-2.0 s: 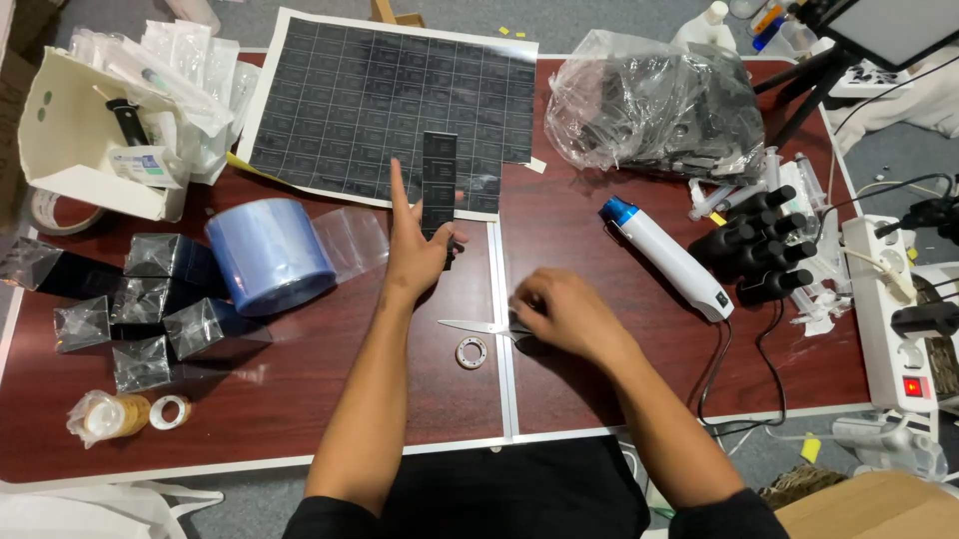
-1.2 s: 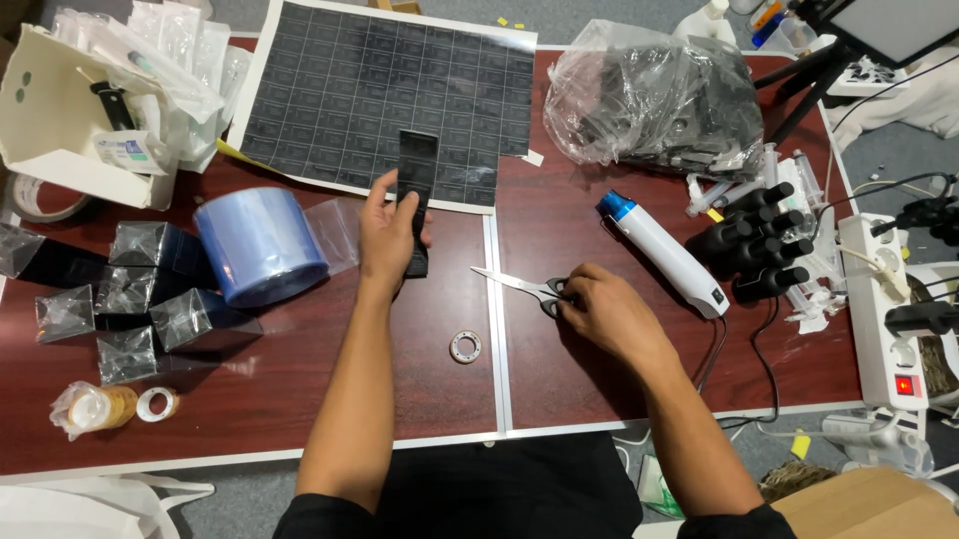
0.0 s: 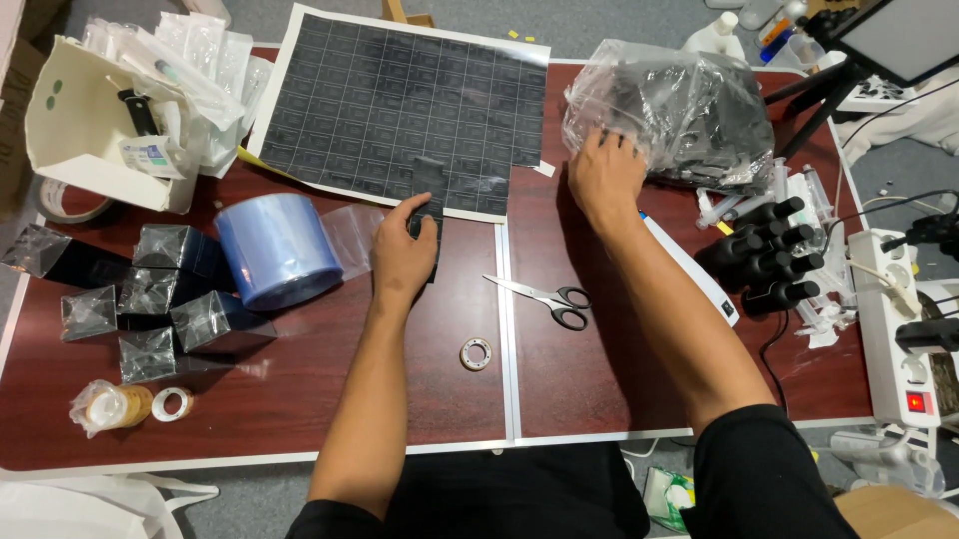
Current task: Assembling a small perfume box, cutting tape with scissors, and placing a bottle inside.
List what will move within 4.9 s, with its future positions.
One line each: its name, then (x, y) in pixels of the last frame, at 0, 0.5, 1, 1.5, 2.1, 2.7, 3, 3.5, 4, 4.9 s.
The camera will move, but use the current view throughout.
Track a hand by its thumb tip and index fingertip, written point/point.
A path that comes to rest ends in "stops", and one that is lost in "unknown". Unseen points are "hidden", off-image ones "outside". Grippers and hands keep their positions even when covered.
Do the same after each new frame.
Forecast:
black perfume carton: (610, 136) (567, 123) (471, 230) (496, 250) (486, 241) (500, 224) (491, 237) stops
left hand: (426, 221)/(430, 195) (427, 210)/(419, 187) (426, 205)/(504, 210) (503, 249)/(509, 214) (476, 230)/(489, 208) (483, 217)/(468, 196) (486, 219)/(457, 199) (487, 221)/(459, 204) (494, 224)/(466, 199) (489, 233)/(482, 206)
right hand: (582, 153)/(597, 140) (567, 133)/(547, 110) (461, 313)/(451, 303) (507, 270)/(529, 203) (512, 277)/(504, 230) (519, 259)/(515, 240) (506, 276)/(500, 246) (504, 271)/(501, 242) (523, 262)/(503, 231) (528, 271)/(512, 231)

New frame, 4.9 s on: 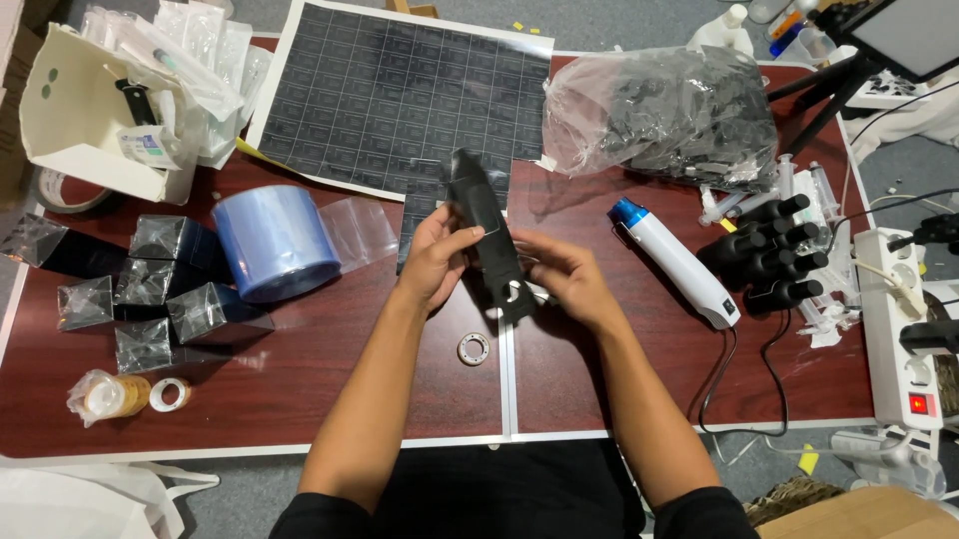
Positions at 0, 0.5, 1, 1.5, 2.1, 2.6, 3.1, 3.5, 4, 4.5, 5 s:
black perfume carton: (489, 238) (511, 251) (510, 250) (518, 232) (502, 217) (518, 221) (515, 258) (511, 278) (511, 284) stops
left hand: (486, 231)/(479, 204) (512, 252)/(502, 207) (512, 248)/(498, 205) (527, 254)/(504, 205) (508, 235)/(500, 211) (517, 250)/(508, 226) (532, 280)/(507, 231) (515, 241)/(485, 193) (521, 248)/(507, 207) (510, 241)/(514, 214) (512, 251)/(519, 227)
right hand: (526, 270)/(509, 229) (518, 258)/(529, 216) (517, 266)/(532, 217) (535, 250)/(554, 221) (526, 290)/(547, 224) (546, 253)/(574, 215) (529, 287)/(559, 233) (517, 272)/(539, 206) (527, 261)/(539, 209) (536, 244)/(537, 210) (534, 255)/(535, 221)

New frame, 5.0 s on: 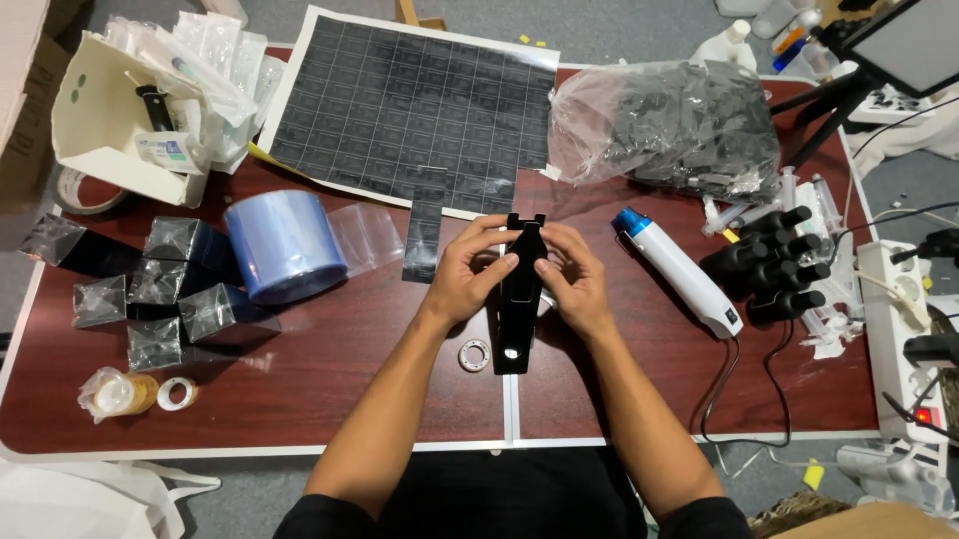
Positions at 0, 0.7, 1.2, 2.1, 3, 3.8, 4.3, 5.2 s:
black perfume carton: (518, 290) (520, 303) (523, 305) (500, 296) (533, 293) (545, 238) (535, 231) (529, 236)
left hand: (518, 255)/(525, 232) (524, 269)/(533, 241) (528, 274)/(515, 240) (506, 245)/(524, 219) (538, 286)/(529, 223) (527, 270)/(528, 223) (528, 264)/(525, 221) (518, 244)/(525, 226)
right hand: (539, 260)/(540, 227) (543, 259)/(548, 235) (543, 262)/(561, 222) (560, 255)/(554, 233) (569, 248)/(570, 219) (564, 254)/(570, 214) (564, 259)/(564, 218) (548, 256)/(564, 234)

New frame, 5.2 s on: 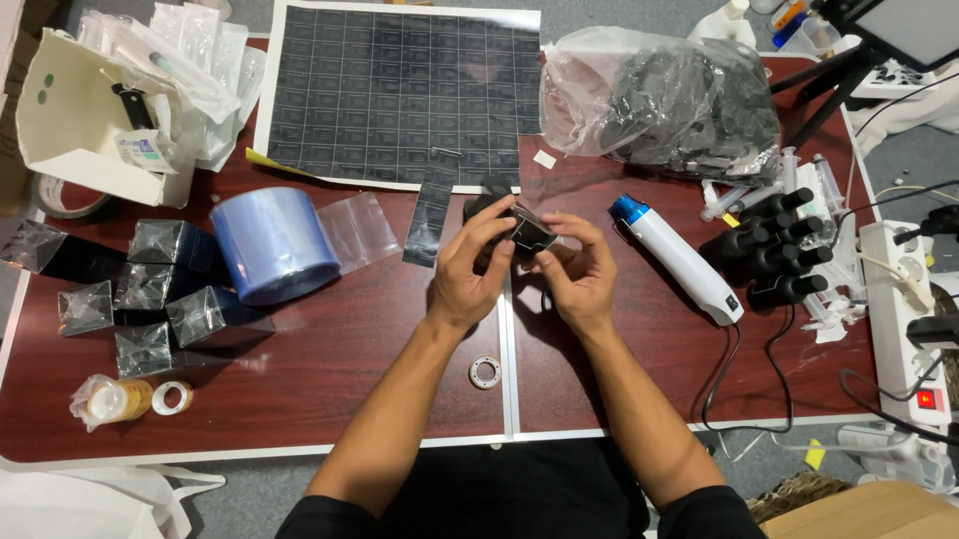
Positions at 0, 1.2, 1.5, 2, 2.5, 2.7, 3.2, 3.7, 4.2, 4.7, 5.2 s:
left hand: (511, 238)/(517, 219) (508, 251)/(547, 244) (503, 245)/(538, 239) (502, 245)/(540, 239) (508, 243)/(535, 237) (501, 238)/(529, 229) (500, 236)/(529, 224) (512, 244)/(531, 239) (513, 242)/(541, 243) (507, 240)/(539, 234) (514, 243)/(537, 235)
right hand: (542, 249)/(558, 225) (563, 258)/(559, 217) (558, 256)/(557, 215) (537, 254)/(550, 222) (535, 261)/(542, 240) (531, 260)/(534, 240) (530, 254)/(528, 250) (546, 242)/(557, 211) stops

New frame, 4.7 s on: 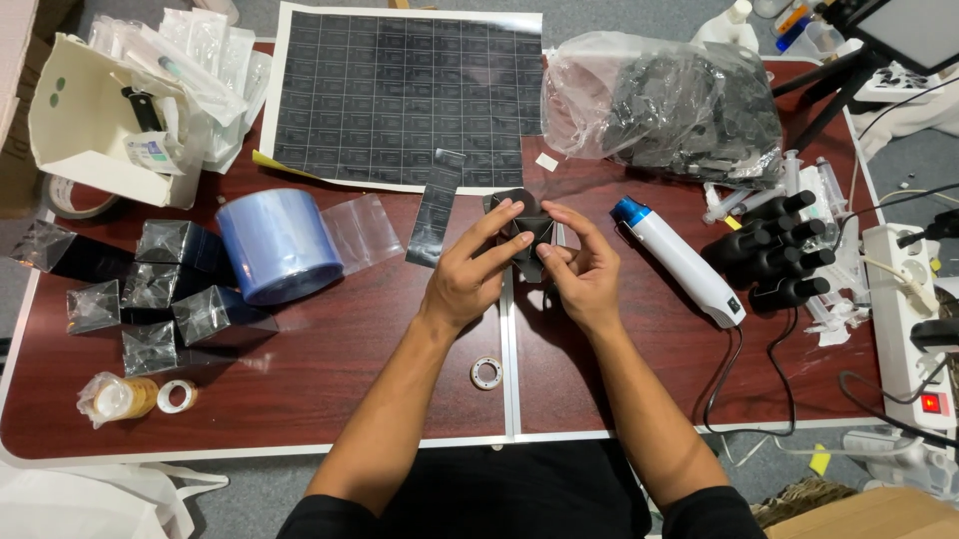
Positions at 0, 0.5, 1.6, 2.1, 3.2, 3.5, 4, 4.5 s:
left hand: (508, 241)/(539, 236) (514, 244)/(537, 237) (511, 242)/(528, 245) (510, 240)/(531, 238) (513, 243)/(532, 241) (522, 252)/(532, 243) (529, 257)/(525, 244) (533, 260)/(526, 232)
right hand: (545, 243)/(556, 212) (543, 246)/(554, 214) (541, 245)/(552, 215) (544, 245)/(552, 215) (542, 269)/(555, 224) (554, 249)/(543, 248) (543, 249)/(544, 243) (538, 246)/(539, 222)

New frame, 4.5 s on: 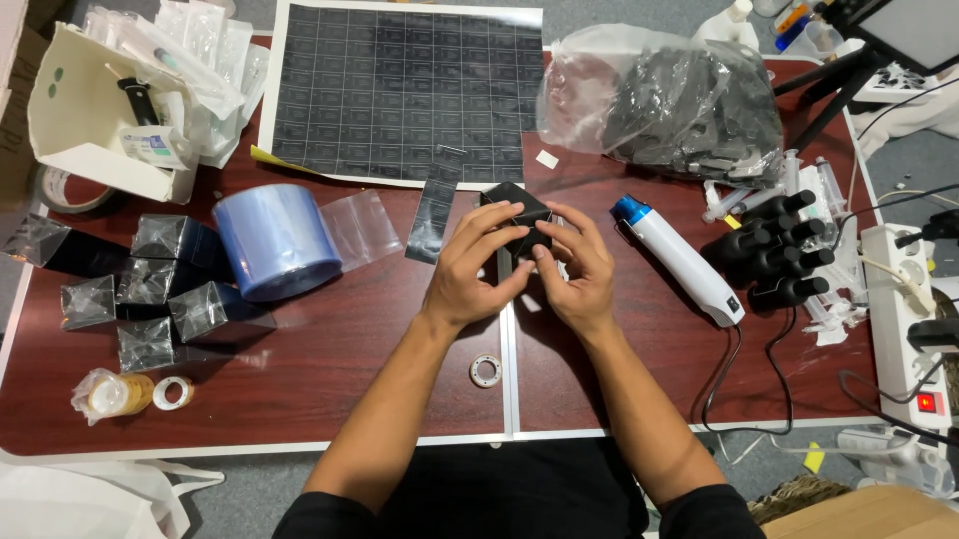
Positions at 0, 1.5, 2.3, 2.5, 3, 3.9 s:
black perfume carton: (517, 222) (504, 208) (502, 208) (498, 208) (512, 204) (512, 187)
left hand: (535, 258)/(529, 230) (528, 251)/(530, 230) (531, 250)/(532, 231) (530, 249)/(526, 226) (529, 249)/(507, 210) (496, 229)/(491, 201)
right hand: (540, 243)/(541, 219) (545, 243)/(541, 235) (540, 236)/(557, 228) (540, 233)/(557, 220) (545, 236)/(546, 202) (527, 255)/(518, 236)

